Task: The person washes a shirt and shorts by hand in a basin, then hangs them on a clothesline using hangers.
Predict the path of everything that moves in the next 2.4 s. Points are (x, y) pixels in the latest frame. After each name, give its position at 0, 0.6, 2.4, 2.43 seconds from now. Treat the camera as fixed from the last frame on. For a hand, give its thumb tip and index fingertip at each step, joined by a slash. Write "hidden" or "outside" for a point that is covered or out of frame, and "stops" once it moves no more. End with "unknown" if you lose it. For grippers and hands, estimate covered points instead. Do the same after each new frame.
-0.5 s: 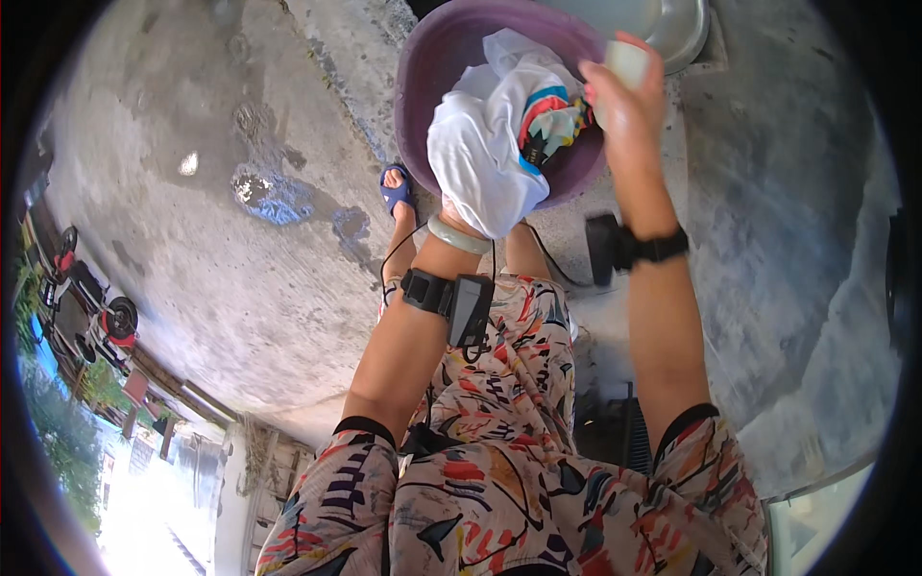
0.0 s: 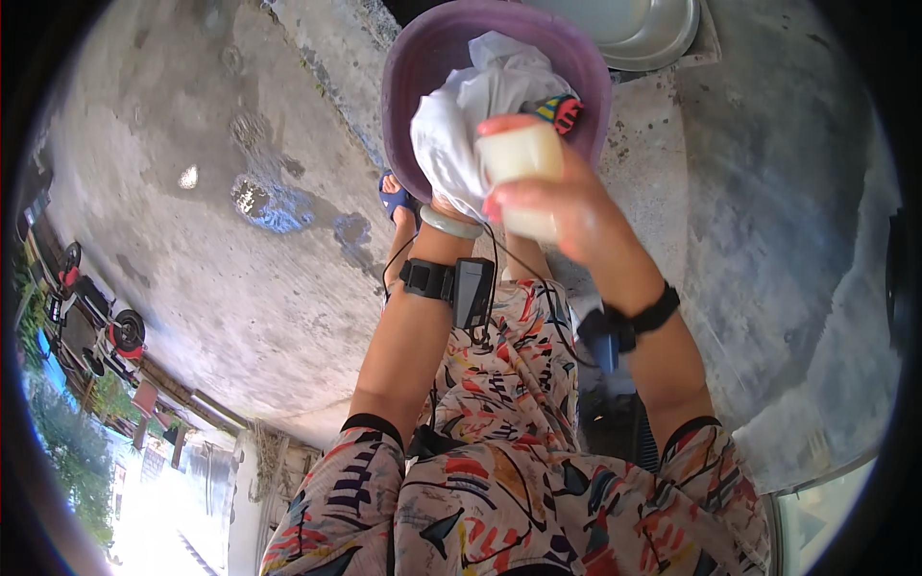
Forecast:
white shirt with colorful print: (473, 112) (487, 144) (466, 127) (474, 135)
pale bar of soap: (524, 170) (509, 90) (493, 134) (504, 106)
left hand: (448, 120)/(493, 114) (510, 129)/(523, 108) (461, 113)/(500, 95) (467, 110)/(504, 94)
right hand: (505, 185)/(490, 132) (485, 100)/(506, 51) (480, 124)/(500, 74) (478, 126)/(498, 76)

